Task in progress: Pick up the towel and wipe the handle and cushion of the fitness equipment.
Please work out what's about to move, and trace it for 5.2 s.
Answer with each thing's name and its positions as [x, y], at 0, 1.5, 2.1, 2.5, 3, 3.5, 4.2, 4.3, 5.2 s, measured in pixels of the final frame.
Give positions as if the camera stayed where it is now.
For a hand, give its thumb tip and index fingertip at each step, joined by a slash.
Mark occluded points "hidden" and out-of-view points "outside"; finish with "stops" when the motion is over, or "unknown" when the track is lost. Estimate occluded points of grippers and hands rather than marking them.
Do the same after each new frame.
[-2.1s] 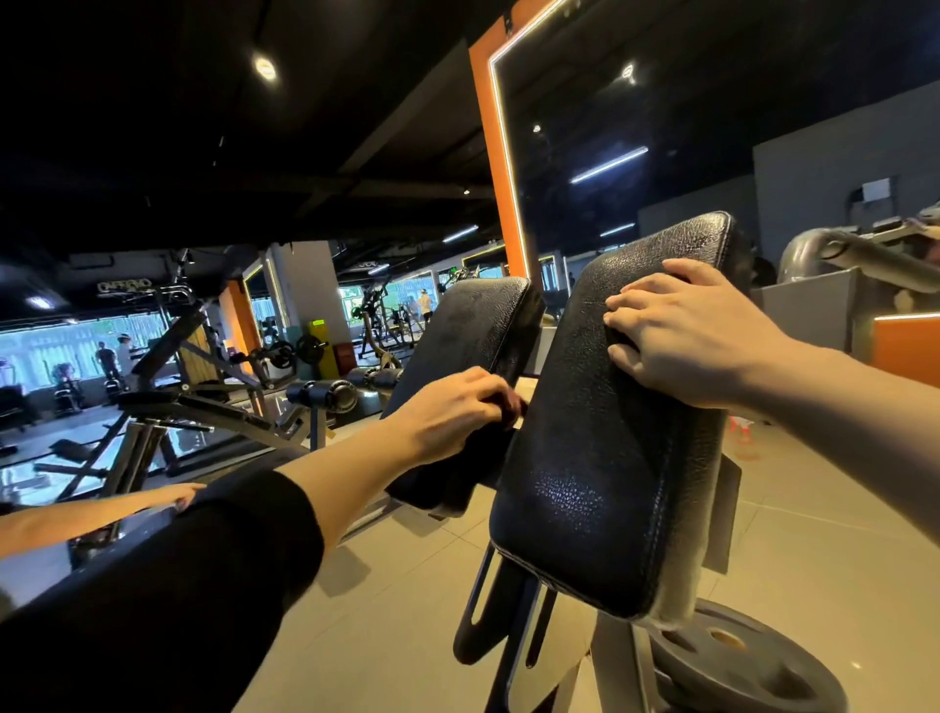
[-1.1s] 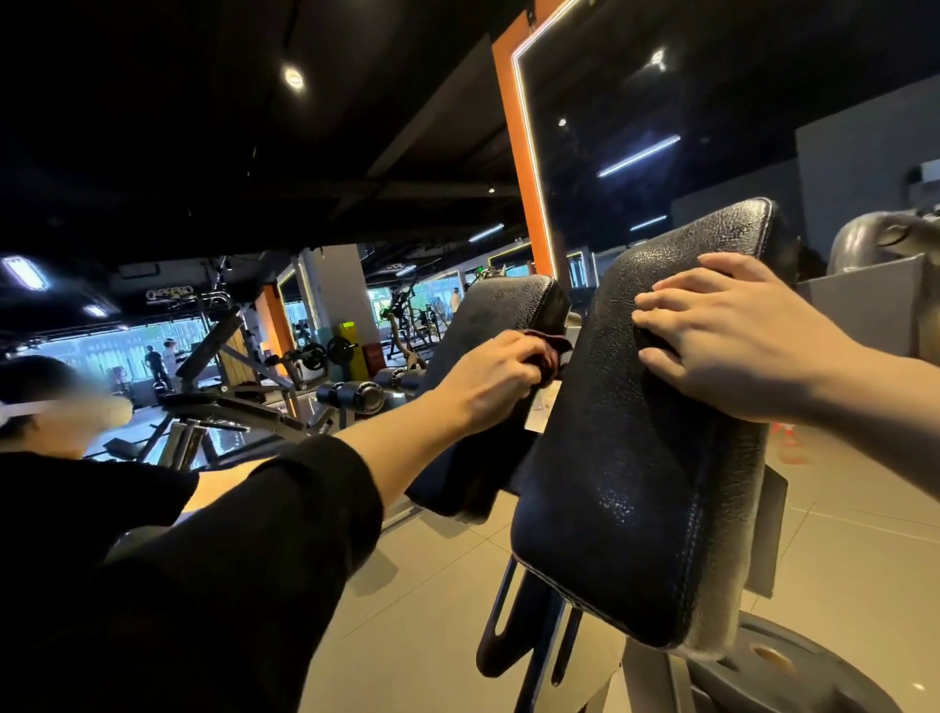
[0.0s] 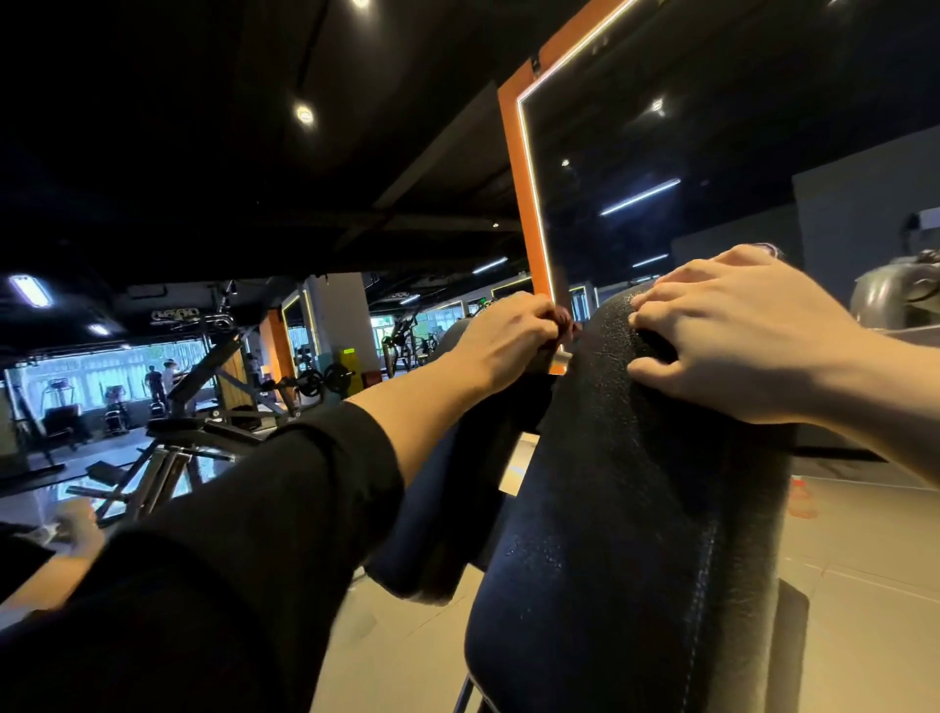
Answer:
dark red towel: [560, 319] [532, 362] [500, 444] [460, 561] [458, 585] [479, 518] [496, 475] [500, 452] [545, 387]
left hand: [547, 338]/[549, 339] [505, 413]/[534, 399] [480, 516]/[505, 485] [437, 631]/[466, 598] [430, 627]/[454, 591] [460, 539]/[476, 507] [483, 529]/[496, 511] [489, 497]/[501, 482] [542, 401]/[540, 398]
right hand: [618, 354]/[614, 323] [612, 350]/[610, 307] [583, 432]/[594, 384] [586, 436]/[595, 385] [583, 429]/[597, 378] [585, 439]/[606, 391] [592, 442]/[601, 399] [592, 444]/[601, 398] [614, 352]/[622, 322]

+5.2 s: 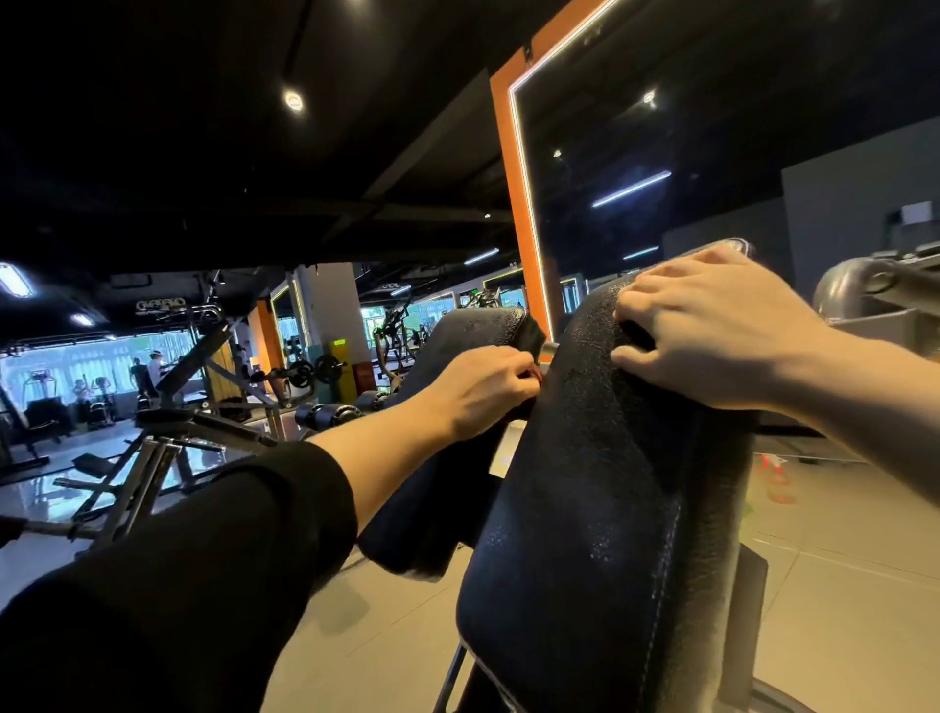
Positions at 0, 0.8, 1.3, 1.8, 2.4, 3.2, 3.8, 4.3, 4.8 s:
dark red towel: [533, 375] [537, 332] [534, 343] [533, 348] [455, 531] [460, 523] [488, 454] [512, 397] [545, 329]
left hand: [530, 388]/[528, 386] [519, 366]/[530, 365] [529, 372]/[540, 367] [528, 383]/[535, 380] [432, 629]/[458, 590] [429, 578]/[454, 548] [455, 484]/[473, 466] [490, 427]/[504, 418] [529, 368]/[538, 357]
right hand: [597, 340]/[606, 312] [603, 333]/[604, 313] [609, 331]/[612, 311] [613, 325]/[615, 310] [586, 420]/[601, 361] [598, 442]/[632, 393] [588, 441]/[608, 395] [615, 349]/[626, 344] [635, 328]/[620, 327]

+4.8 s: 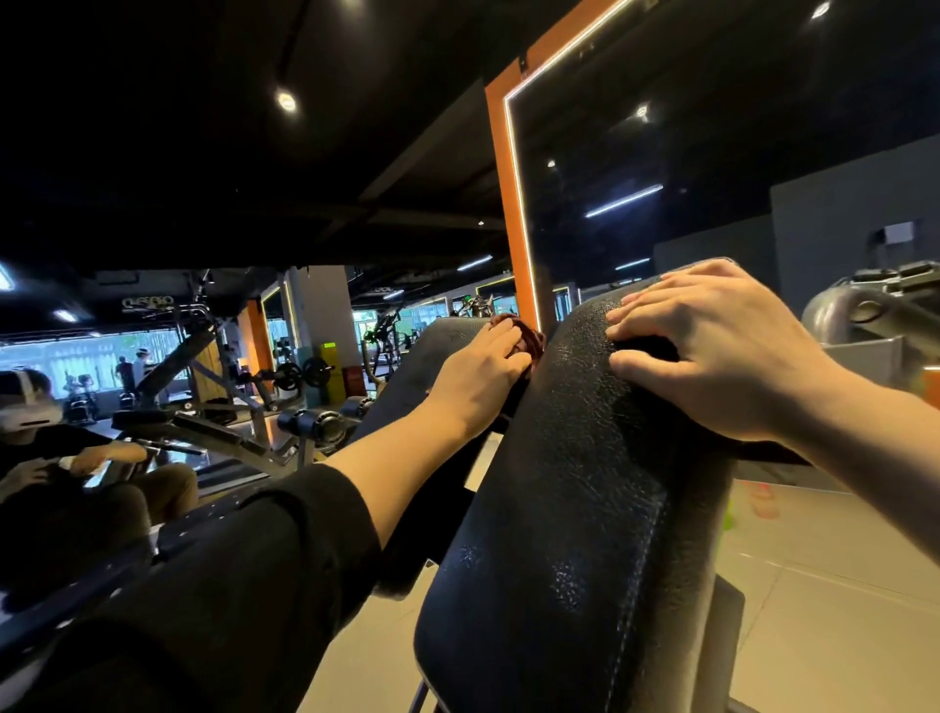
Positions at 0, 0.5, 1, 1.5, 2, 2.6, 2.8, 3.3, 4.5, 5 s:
dark red towel: [523, 341] [492, 402] [521, 322] [525, 314] [519, 337] [494, 393] [510, 341] [509, 363] [514, 324] [511, 325]
left hand: [506, 381]/[516, 370] [478, 422]/[486, 418] [537, 357]/[543, 341] [528, 339]/[537, 332] [505, 373]/[514, 369] [478, 439]/[488, 432] [491, 383]/[506, 379] [501, 411]/[508, 403] [505, 344]/[515, 308] [515, 356]/[528, 330]
right hand: [607, 346]/[595, 343] [597, 354]/[603, 356] [606, 352]/[604, 358] [608, 347]/[608, 359] [615, 343]/[606, 356] [614, 344]/[605, 357] [614, 340]/[606, 356] [618, 339]/[608, 352] [614, 345]/[612, 363] [615, 349]/[615, 366]

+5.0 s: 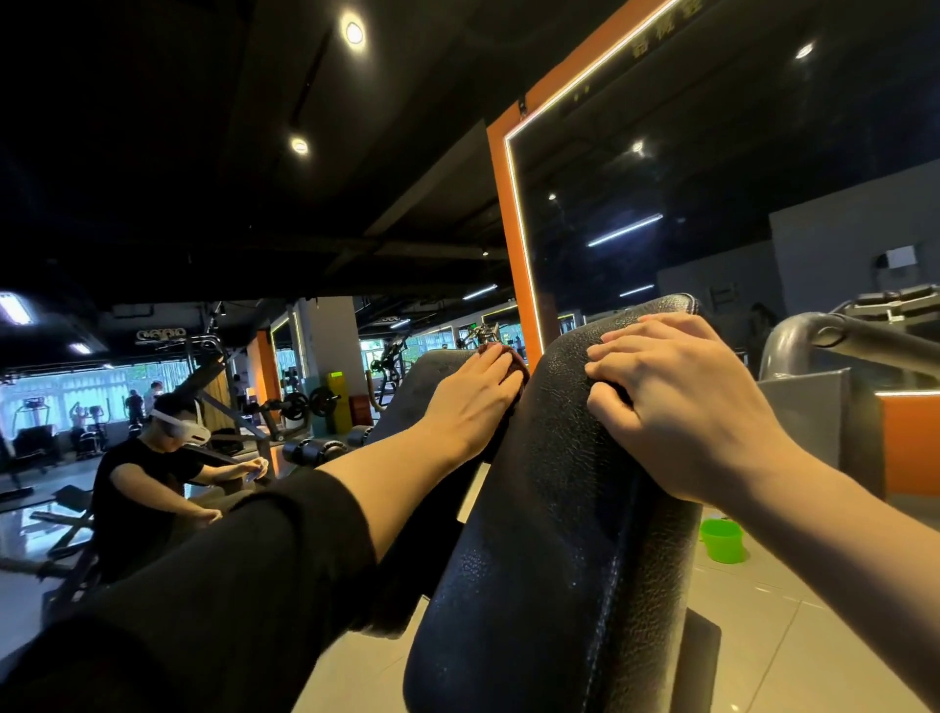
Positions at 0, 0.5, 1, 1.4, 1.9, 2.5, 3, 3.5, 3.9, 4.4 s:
dark red towel: [504, 357] [492, 405] [506, 358] [489, 407] [472, 449] [410, 591] [428, 548] [469, 460] [514, 379] [506, 361]
left hand: [508, 387]/[520, 362] [492, 461]/[501, 449] [529, 385]/[532, 368] [492, 447]/[494, 439] [470, 505]/[478, 486] [392, 671]/[418, 618] [408, 631]/[432, 580] [440, 505]/[466, 475] [499, 398]/[513, 383] [530, 397]/[530, 388]
right hand: [590, 383]/[595, 397] [594, 383]/[598, 394] [603, 376]/[600, 384] [603, 382]/[595, 383] [578, 430]/[590, 430] [545, 487]/[565, 499] [544, 486]/[562, 497] [544, 486]/[559, 499] [582, 382]/[589, 379] [597, 372]/[595, 384]

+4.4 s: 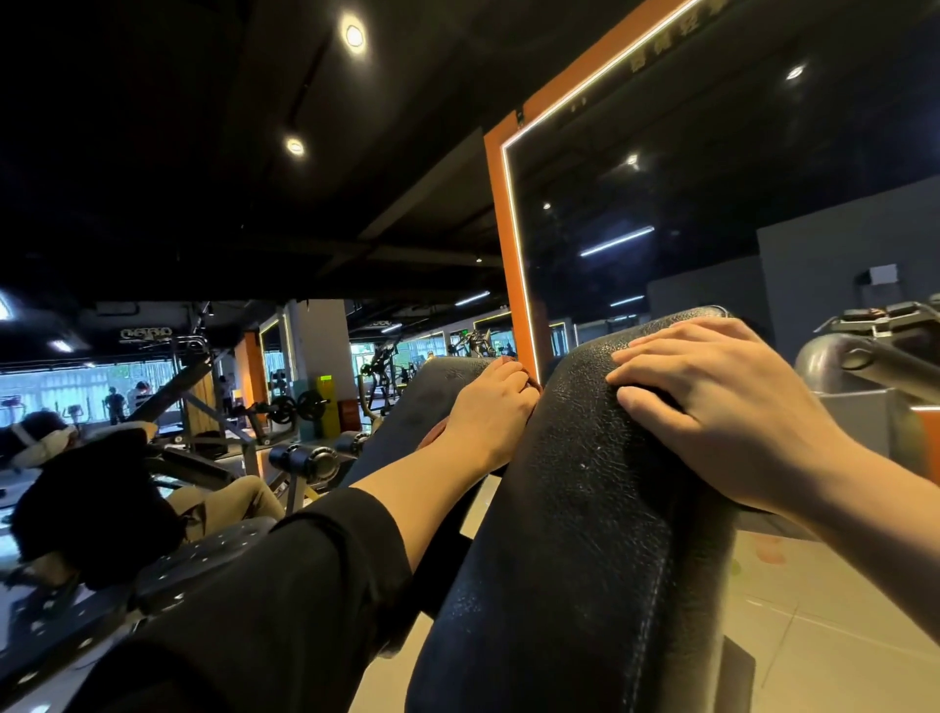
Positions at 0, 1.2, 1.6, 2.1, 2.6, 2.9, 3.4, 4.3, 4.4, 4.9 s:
dark red towel: [510, 370] [500, 413] [524, 393] [507, 419] [508, 384] [519, 406] [492, 397] [493, 393] [489, 403] [434, 520]
left hand: [534, 409]/[534, 399] [505, 450]/[507, 444] [533, 391]/[528, 379] [505, 431]/[503, 428] [522, 428]/[521, 415] [507, 415]/[514, 405] [524, 430]/[519, 429] [509, 438]/[511, 424] [505, 443]/[509, 426] [444, 608]/[456, 553]
right hand: [618, 386]/[612, 398] [617, 392]/[610, 403] [616, 390]/[618, 403] [621, 384]/[625, 405] [625, 386]/[625, 399] [624, 387]/[628, 405] [626, 385]/[624, 399] [624, 389]/[617, 399] [624, 389]/[614, 397] [610, 398]/[599, 372]

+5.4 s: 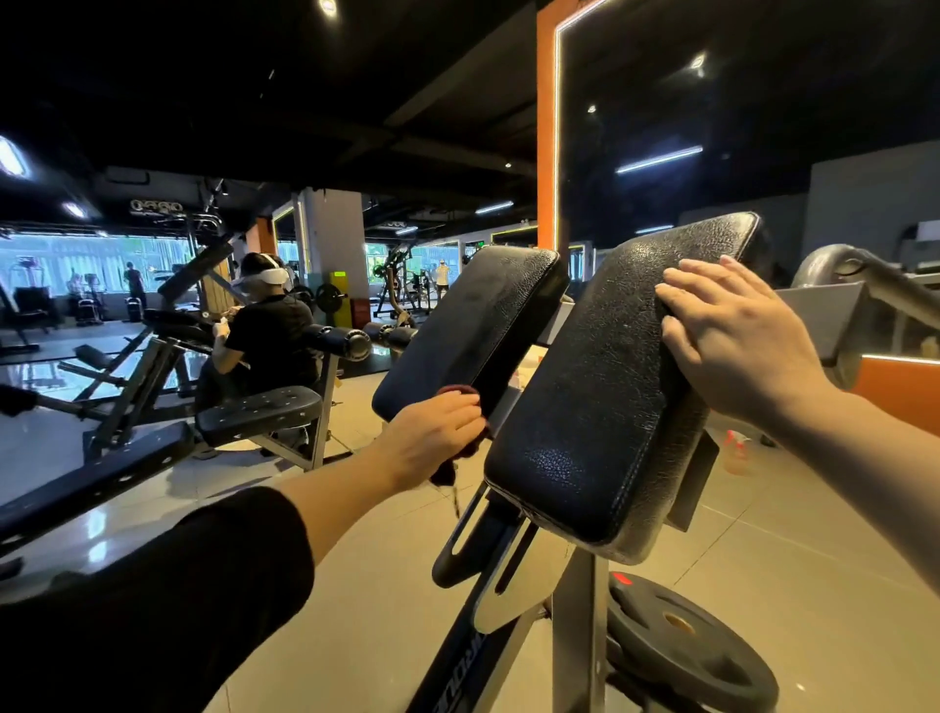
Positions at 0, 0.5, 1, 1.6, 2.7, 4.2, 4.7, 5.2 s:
dark red towel: [463, 415] [483, 381] [524, 295] [535, 267] [678, 310] [590, 325] [564, 371] [595, 409]
left hand: [452, 471]/[476, 428] [477, 409]/[499, 386] [528, 327]/[538, 331] [577, 286]/[572, 289] [664, 332]/[699, 268] [585, 348]/[594, 298] [586, 396]/[600, 343] [606, 448]/[612, 388]
right hand: [663, 315]/[668, 290] [658, 305]/[666, 302] [654, 273]/[657, 291] [665, 270]/[662, 291] [738, 273]/[736, 217] [698, 328]/[728, 268] [711, 378]/[708, 306] [685, 420]/[704, 325]

